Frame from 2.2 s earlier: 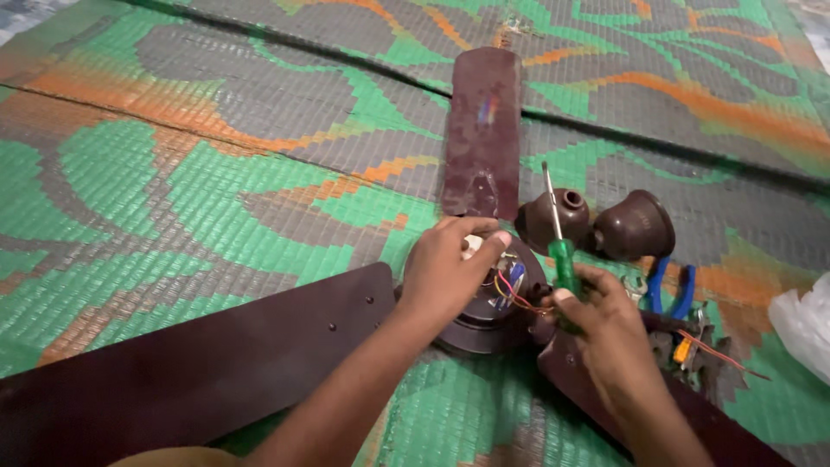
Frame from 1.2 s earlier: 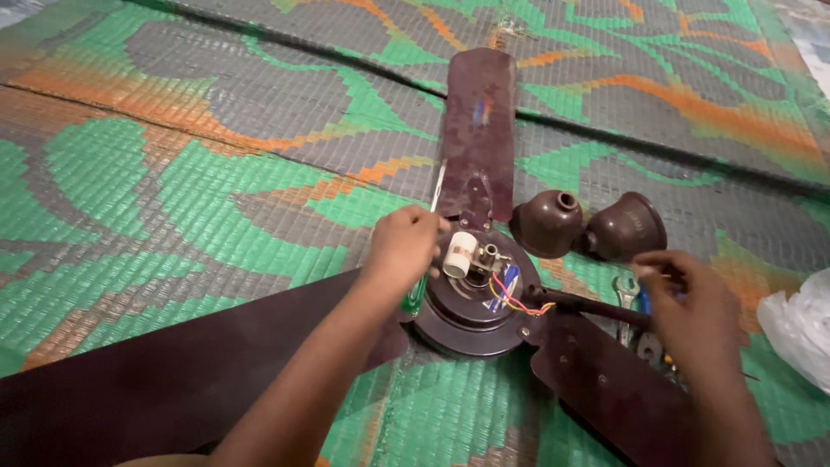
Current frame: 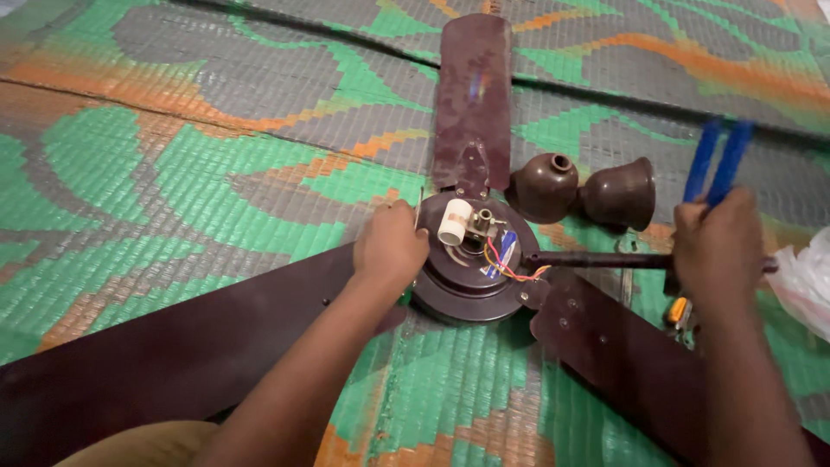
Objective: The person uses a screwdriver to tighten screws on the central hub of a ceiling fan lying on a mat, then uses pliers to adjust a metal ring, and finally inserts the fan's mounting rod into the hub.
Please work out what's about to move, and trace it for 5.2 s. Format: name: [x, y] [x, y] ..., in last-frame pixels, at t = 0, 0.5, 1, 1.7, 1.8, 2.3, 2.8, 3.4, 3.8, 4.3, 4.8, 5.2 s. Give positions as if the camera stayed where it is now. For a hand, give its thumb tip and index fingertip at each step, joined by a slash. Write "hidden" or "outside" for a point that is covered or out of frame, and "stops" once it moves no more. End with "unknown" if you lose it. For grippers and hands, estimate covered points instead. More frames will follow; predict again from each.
green-handled screwdriver: [418, 221] [406, 294] stops
blue-handled pliers: [709, 188] [720, 193] [572, 397] [569, 363] [583, 370] [603, 349] [548, 360] [545, 323] [547, 303] [546, 281] [536, 295] [510, 315]
dark fan mounting rod: [635, 261] [644, 311] stops
left hand: [424, 233]/[407, 221] [462, 184]/[452, 186] [551, 244]/[570, 257] [560, 332]/[533, 261] [577, 349]/[561, 267] [477, 227]/[479, 207] [462, 246]/[463, 218] [486, 253]/[475, 225] [485, 256]/[473, 216] [482, 263]/[474, 221] [477, 260]/[480, 222] [484, 257]/[481, 225]
right hand: [690, 207]/[717, 212] [651, 209]/[679, 179] [555, 332]/[556, 287] [528, 365]/[536, 326] [536, 369]/[535, 342] [586, 359]/[588, 344] [570, 372]/[568, 368] [609, 321]/[594, 324] [616, 288]/[609, 300] [609, 247]/[610, 260] [574, 293]/[584, 313] [545, 328]/[545, 327]

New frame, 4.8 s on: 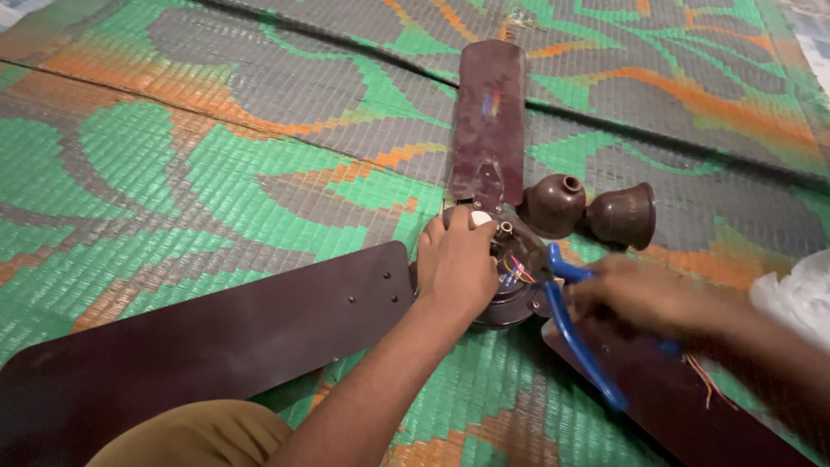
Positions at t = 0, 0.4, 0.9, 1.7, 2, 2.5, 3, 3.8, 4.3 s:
blue-handled pliers: [565, 283] [542, 302] [596, 310] [435, 236] [444, 250] [450, 262] [451, 248] [455, 244] [456, 243]
left hand: [489, 264]/[494, 229] [497, 261]/[494, 232] [530, 231]/[504, 236] [466, 199]/[470, 221] [470, 220]/[473, 239] [481, 231]/[474, 241] [477, 235]/[466, 232] [477, 238]/[479, 228] [484, 235]/[481, 228]
right hand: [577, 299]/[585, 319] [550, 330]/[549, 330] [597, 348]/[587, 338] [531, 230]/[525, 215] [524, 231]/[517, 222] [517, 246]/[526, 214] [517, 245]/[527, 212] [517, 238]/[526, 210] [515, 251]/[532, 206]

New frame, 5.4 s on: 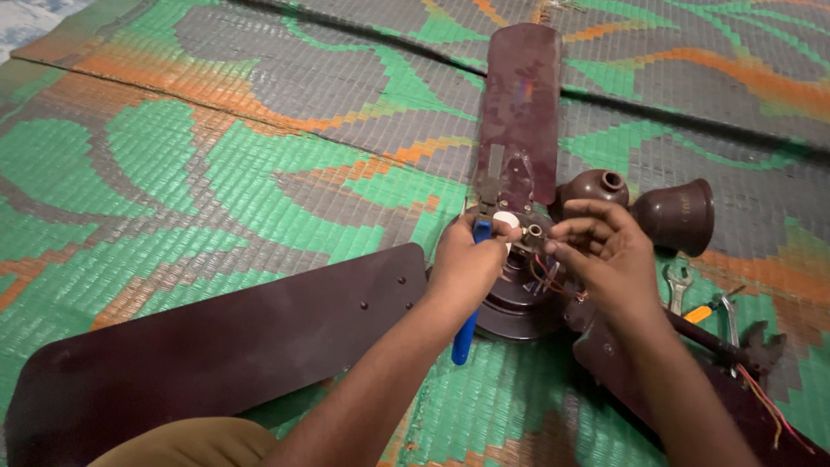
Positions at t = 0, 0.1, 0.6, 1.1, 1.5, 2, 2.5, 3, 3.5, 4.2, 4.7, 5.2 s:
right hand: [553, 248]/[568, 206] [552, 254]/[570, 205] [553, 242]/[564, 206] [551, 248]/[564, 202] [548, 252]/[562, 203] [553, 239]/[566, 205] [555, 246]/[565, 210] [551, 252]/[560, 206] [550, 250]/[555, 227] [549, 248]/[553, 232] [564, 250]/[568, 216] [551, 253]/[552, 225]

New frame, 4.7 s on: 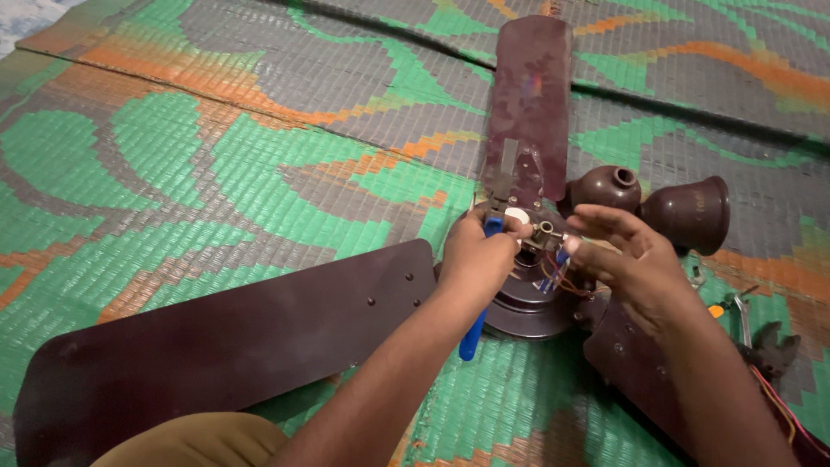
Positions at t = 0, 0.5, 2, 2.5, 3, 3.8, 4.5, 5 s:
blue-handled pliers: [492, 240] [492, 241] [496, 238] [494, 239] [493, 239] [517, 221] [514, 216] [508, 214]
small metal bolt: [550, 232] [550, 232] [550, 232] [550, 232] [550, 232] [543, 229] [536, 227] [524, 223]
left hand: [520, 238]/[517, 229] [521, 237]/[519, 229] [523, 234]/[520, 226] [525, 233]/[520, 226] [527, 231]/[520, 226] [528, 235]/[508, 204] [524, 231]/[499, 204] [514, 228]/[487, 198]
right hand: [577, 248]/[581, 213] [563, 251]/[565, 222] [574, 242]/[576, 218] [570, 248]/[568, 228] [594, 228]/[590, 213] [559, 234]/[555, 226] [561, 239]/[555, 228] [571, 230]/[566, 212]

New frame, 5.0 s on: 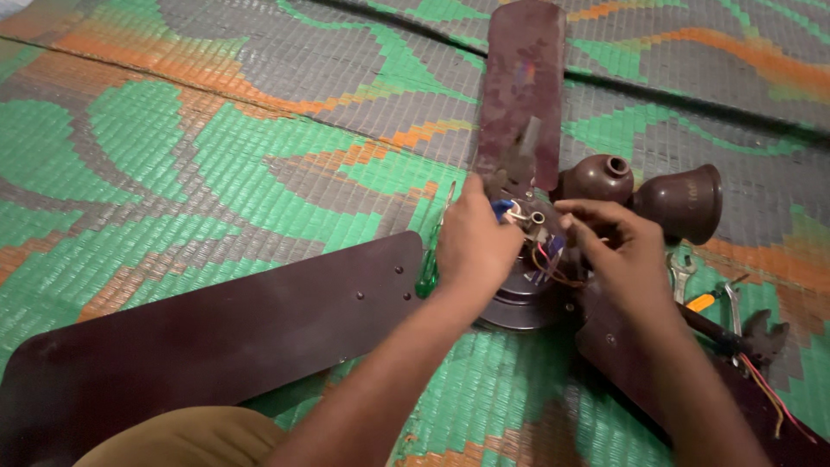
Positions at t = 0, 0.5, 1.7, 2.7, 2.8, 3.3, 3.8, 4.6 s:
blue-handled pliers: [502, 208] [474, 229] [484, 335] [484, 382] stops
dark fan mounting rod: [690, 318] [690, 318] [690, 318] [690, 318] [690, 318] [690, 318] [658, 309] [710, 214]
small metal bolt: [519, 217] [510, 221] [577, 215] [573, 220] [567, 219] [541, 209] [521, 205] [619, 263]
left hand: [508, 222]/[481, 191] [494, 226]/[489, 216] [503, 312]/[472, 310] [533, 294]/[538, 279] [561, 245]/[542, 206] [526, 215]/[527, 208] [506, 209]/[506, 205] [599, 258]/[603, 254]
right hand: [566, 224]/[561, 206] [570, 258]/[570, 233] [598, 223]/[598, 209] [597, 223]/[594, 203] [593, 224]/[588, 203] [604, 233]/[600, 206] [675, 326]/[669, 297] [789, 208]/[753, 170]

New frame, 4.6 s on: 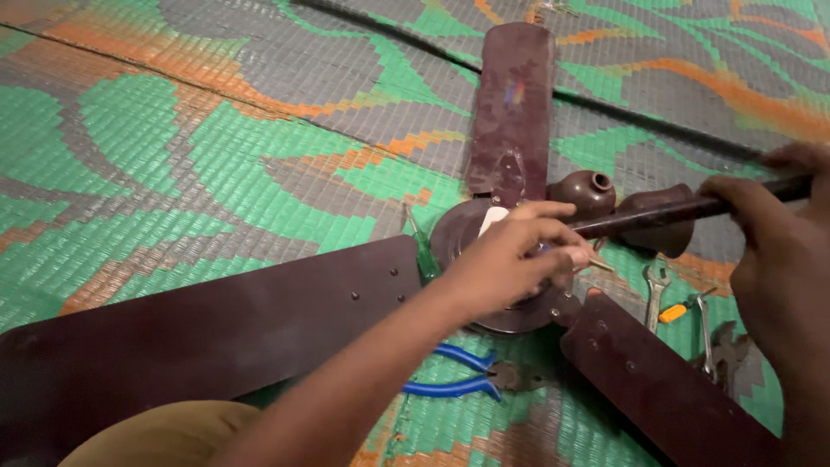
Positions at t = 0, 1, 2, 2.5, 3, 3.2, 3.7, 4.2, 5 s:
dark fan mounting rod: [687, 209] [684, 186] [645, 152] [627, 130] [613, 135] [613, 127] [599, 123] [606, 112] [609, 100]
small metal bolt: [599, 263] [560, 204] [503, 226] [503, 228] [504, 228] [504, 229] [505, 224] [502, 228] hidden
left hand: [582, 257]/[585, 254] [536, 198]/[547, 193] [492, 212]/[495, 206] [492, 214]/[494, 207] [493, 214]/[494, 208] [494, 215]/[492, 209] [494, 218]/[494, 210] [496, 221]/[497, 211] [497, 229]/[511, 200]
right hand: [747, 218]/[718, 182] [650, 169]/[670, 168] [585, 177]/[602, 168] [556, 181]/[573, 168] [542, 174]/[572, 169] [540, 184]/[558, 170] [550, 181]/[555, 174] stops

